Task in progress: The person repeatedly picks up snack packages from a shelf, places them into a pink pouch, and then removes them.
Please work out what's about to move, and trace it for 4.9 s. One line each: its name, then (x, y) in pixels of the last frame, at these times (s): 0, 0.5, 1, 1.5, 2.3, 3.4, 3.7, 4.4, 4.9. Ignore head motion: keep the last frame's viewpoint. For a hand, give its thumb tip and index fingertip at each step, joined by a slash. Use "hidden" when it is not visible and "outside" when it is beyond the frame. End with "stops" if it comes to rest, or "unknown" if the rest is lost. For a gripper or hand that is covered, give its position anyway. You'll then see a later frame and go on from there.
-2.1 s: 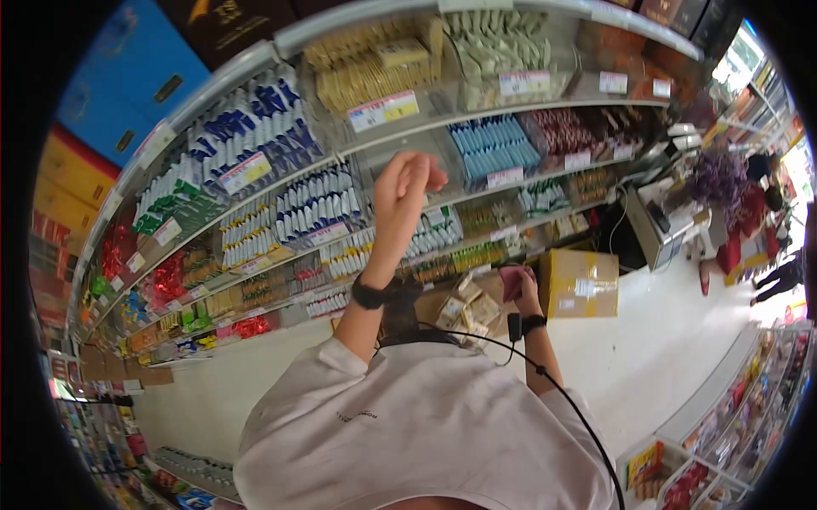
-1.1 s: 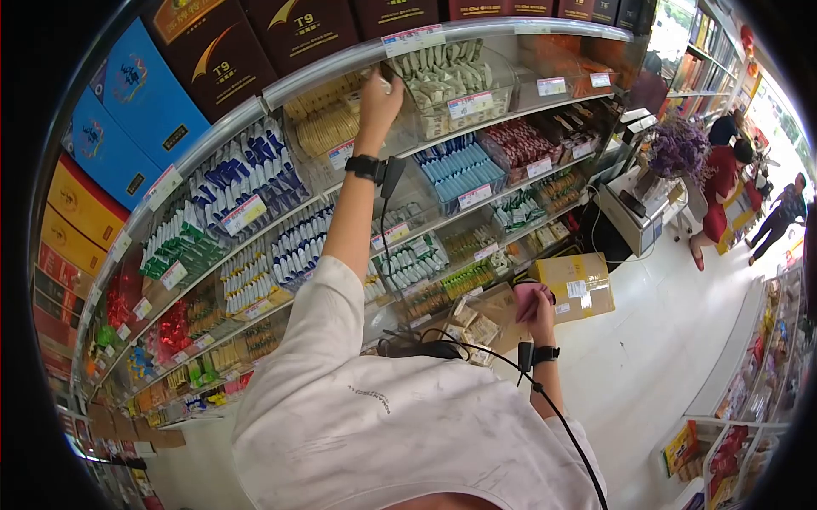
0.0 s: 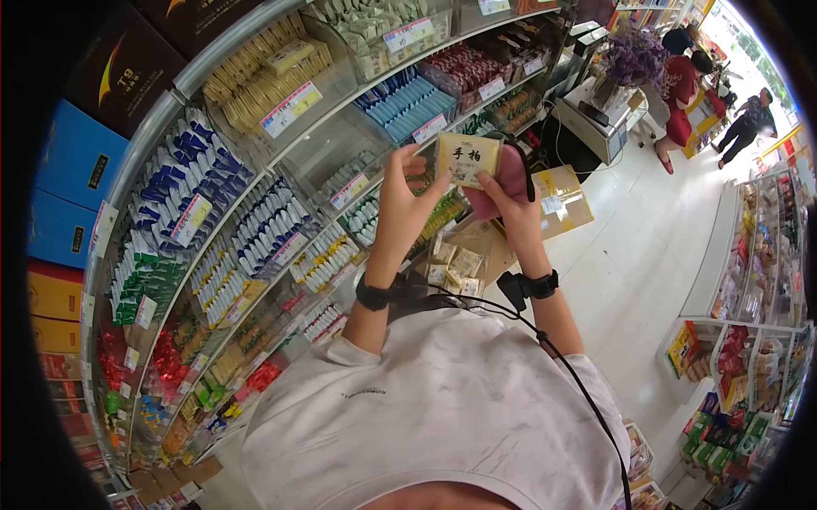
pink and black cloth pouch: (507, 178) (460, 172) (479, 152) (465, 159) (491, 160) (536, 159) (539, 172) (516, 161) (439, 135)
square yellow snack packet: (467, 161) (443, 162) (473, 169) (440, 150) (461, 155) (484, 152) (484, 146) (474, 147) (419, 141)
left hand: (448, 176)/(420, 149) (425, 144)/(467, 138) (463, 163)/(472, 152) (422, 139)/(451, 127) (467, 154)/(464, 138) (463, 161)/(459, 154) (465, 162)/(461, 152) (455, 166)/(443, 137) (435, 151)/(433, 131)
right hand: (485, 177)/(488, 156) (459, 211)/(463, 156) (492, 157)/(474, 139) (471, 195)/(467, 149) (506, 147)/(468, 160) (512, 176)/(511, 153) (521, 173)/(524, 152) (489, 165)/(502, 130) (444, 191)/(443, 135)

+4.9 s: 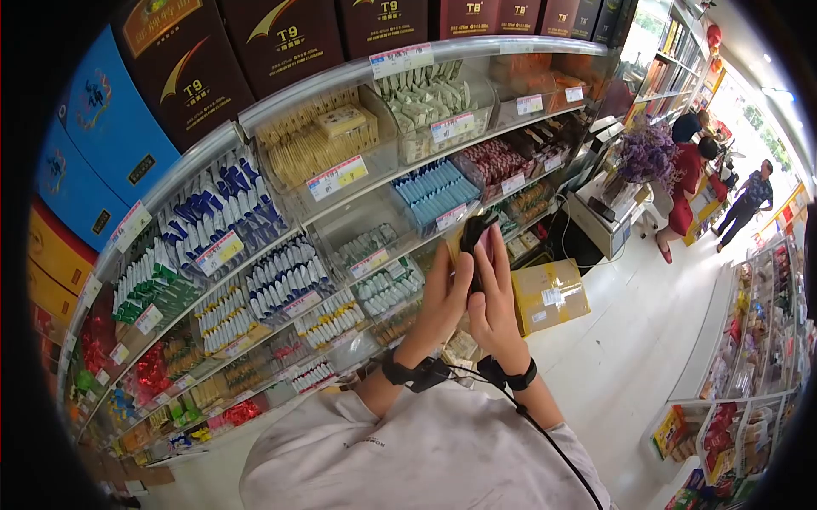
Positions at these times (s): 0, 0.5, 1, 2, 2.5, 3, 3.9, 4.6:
pink and black cloth pouch: (475, 240) (476, 250) (486, 244) (508, 276) (501, 287) (475, 351) (482, 324) (490, 297)
square yellow snack packet: (457, 242) hidden hidden (481, 264) (480, 284) (462, 336) hidden hidden
left hand: (471, 256)/(469, 235) (457, 262)/(478, 246) (485, 268)/(490, 258) (482, 268)/(481, 263) (479, 283)/(475, 277) (397, 299)/(401, 292) (347, 146)/(342, 147) (339, 129)/(338, 118)
right hand: (471, 290)/(478, 240) (468, 293)/(473, 244) (489, 276)/(498, 237) (499, 279)/(496, 279) (492, 296)/(489, 299) (468, 345)/(468, 345) (488, 315)/(490, 317) (499, 289)/(501, 298)

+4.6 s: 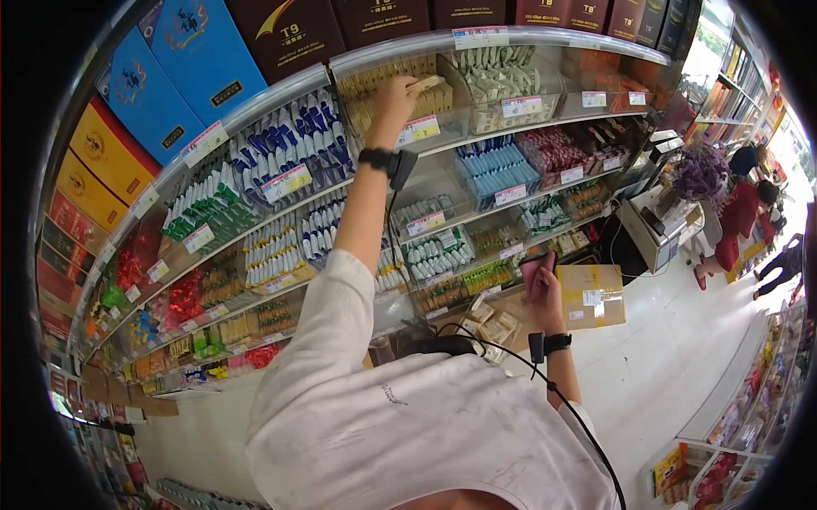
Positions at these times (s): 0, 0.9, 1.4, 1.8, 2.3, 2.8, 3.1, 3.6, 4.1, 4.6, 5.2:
pink and black cloth pouch: (535, 274) (545, 224) (542, 222) (546, 204) (537, 203) (546, 212) (548, 220) (529, 251) (526, 259) (543, 236) (532, 203)
square yellow snack packet: (425, 85) (513, 221) (507, 227) (519, 213) (511, 225) (517, 218) (517, 220) (511, 223) (510, 225) (515, 212) (515, 220)
left hand: (417, 90)/(417, 81) (505, 225)/(507, 190) (500, 217)/(497, 185) (526, 232)/(517, 188) (498, 208)/(508, 211) (499, 212)/(502, 212) (503, 214)/(505, 214) (492, 200)/(499, 202) (490, 202)/(501, 206) (509, 224)/(500, 188) (533, 237)/(519, 202)
right hand: (545, 268)/(545, 276) (528, 221)/(522, 220) (538, 219)/(532, 227) (546, 220)/(525, 220) (537, 209)/(529, 222) (543, 211)/(536, 222) (540, 220)/(535, 232) (515, 254)/(518, 234) (513, 260)/(516, 250) (528, 233)/(530, 229) (535, 224)/(521, 212)

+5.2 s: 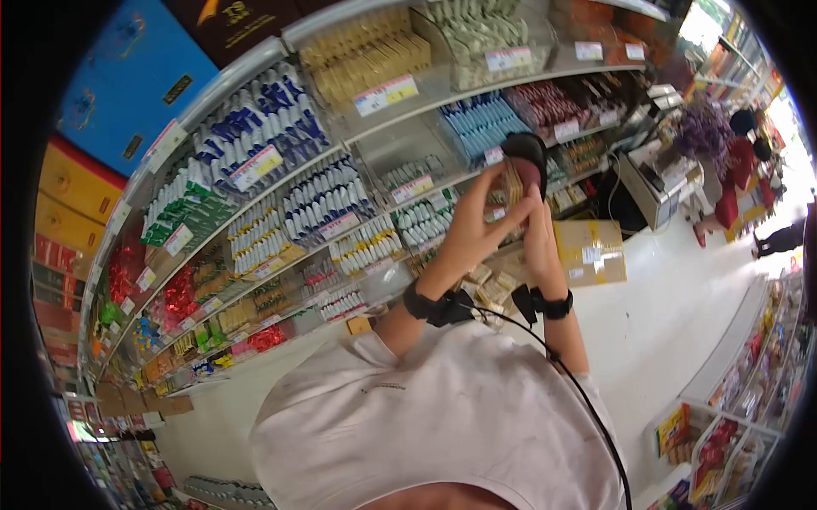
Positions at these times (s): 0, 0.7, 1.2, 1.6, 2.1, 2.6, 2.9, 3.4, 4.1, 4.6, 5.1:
pink and black cloth pouch: (526, 166) (545, 204) (518, 254) (498, 305) (519, 280) (532, 249) (546, 249) (550, 245) (552, 243) (559, 250) (556, 230)
square yellow snack packet: (508, 186) (522, 211) (501, 242) (495, 287) hidden hidden hidden hidden hidden hidden hidden
square yellow snack packet: hidden hidden hidden hidden hidden hidden hidden hidden hidden (420, 54) (438, 45)
left hand: (529, 207)/(511, 167) (522, 206)/(519, 189) (501, 221)/(490, 205) (456, 238)/(453, 227) (420, 157)/(428, 155) (423, 34)/(409, 22) (426, 49)/(413, 26) (433, 65)/(422, 42) (447, 58)/(424, 37) (431, 45)/(419, 47) (436, 30)/(433, 24)
right hand: (530, 190)/(515, 176) (542, 195)/(533, 213) (511, 247)/(512, 260) (495, 295)/(492, 298) (522, 269)/(516, 270) (540, 239)/(542, 248) (553, 238)/(556, 250) (556, 236)/(559, 248) (560, 234)/(563, 242) (567, 240)/(569, 253) (568, 219)/(565, 229)

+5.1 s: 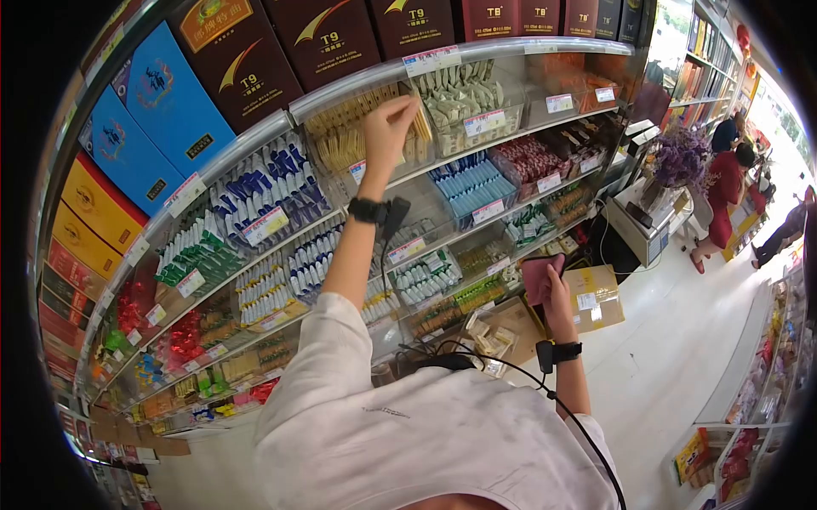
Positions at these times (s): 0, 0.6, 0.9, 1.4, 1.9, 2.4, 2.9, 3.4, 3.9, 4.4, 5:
pink and black cloth pouch: (539, 278) (509, 255) (508, 259) (531, 246) (518, 230) (521, 218) (525, 239) (521, 250) (507, 264) (503, 276) (530, 249)
square yellow snack packet: (419, 117) (489, 236) (481, 240) (502, 250) (508, 235) (513, 237) (506, 248) (499, 254) (499, 244) (505, 235) (514, 232)
left hand: (416, 105)/(414, 98) (463, 206)/(478, 197) (469, 226)/(463, 208) (484, 240)/(477, 214) (511, 249)/(501, 211) (513, 258)/(504, 218) (489, 240)/(494, 230) (486, 255)/(484, 246) (486, 256)/(483, 233) (474, 238)/(473, 215) (491, 245)/(477, 246)
right hand: (550, 266)/(548, 275) (501, 249)/(498, 251) (497, 256)/(496, 257) (519, 242)/(516, 247) (515, 252)/(516, 227) (529, 235)/(512, 224) (519, 236)/(511, 243) (514, 238)/(516, 255) (500, 246)/(499, 265) (505, 261)/(499, 254) (512, 249)/(511, 244)

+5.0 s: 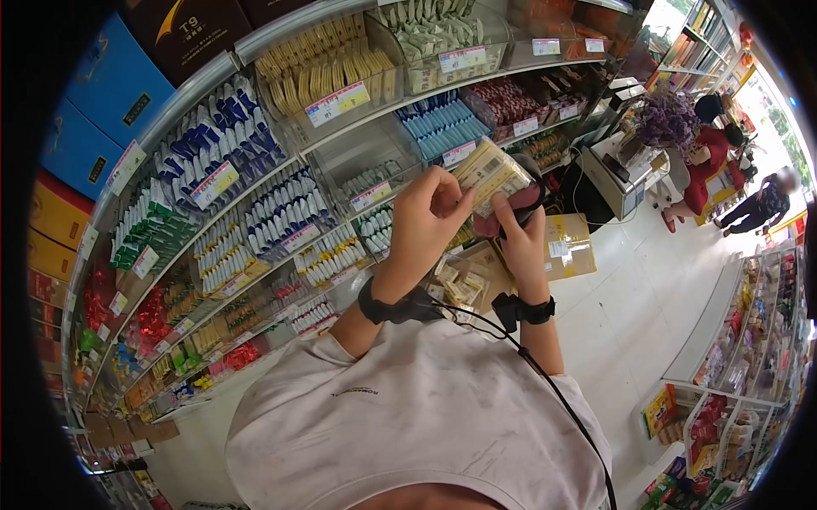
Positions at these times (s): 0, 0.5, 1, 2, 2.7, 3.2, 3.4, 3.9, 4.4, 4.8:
pink and black cloth pouch: (516, 200) (523, 197) (472, 176) (527, 208) (497, 279) (486, 282) (497, 255) (506, 246) (515, 255) (518, 236)
square yellow snack packet: (490, 177) (491, 174) (453, 157) (479, 189) (482, 268) hidden hidden hidden hidden hidden
left hand: (473, 195)/(456, 196) (478, 190)/(465, 178) (455, 176)/(460, 159) (496, 192)/(494, 178) (472, 224)/(463, 227) (395, 195)/(396, 205) (341, 158)/(349, 159) (351, 62)/(344, 52) (340, 66)/(340, 54) (352, 59)/(346, 35)
right hand: (496, 199)/(494, 193) (499, 203)/(500, 195) (469, 214)/(475, 166) (525, 194)/(518, 202) (494, 265)/(494, 271) (488, 268)/(488, 271) (504, 241)/(508, 244) (516, 233)/(518, 241) (526, 242)/(530, 255) (530, 223)/(527, 227)

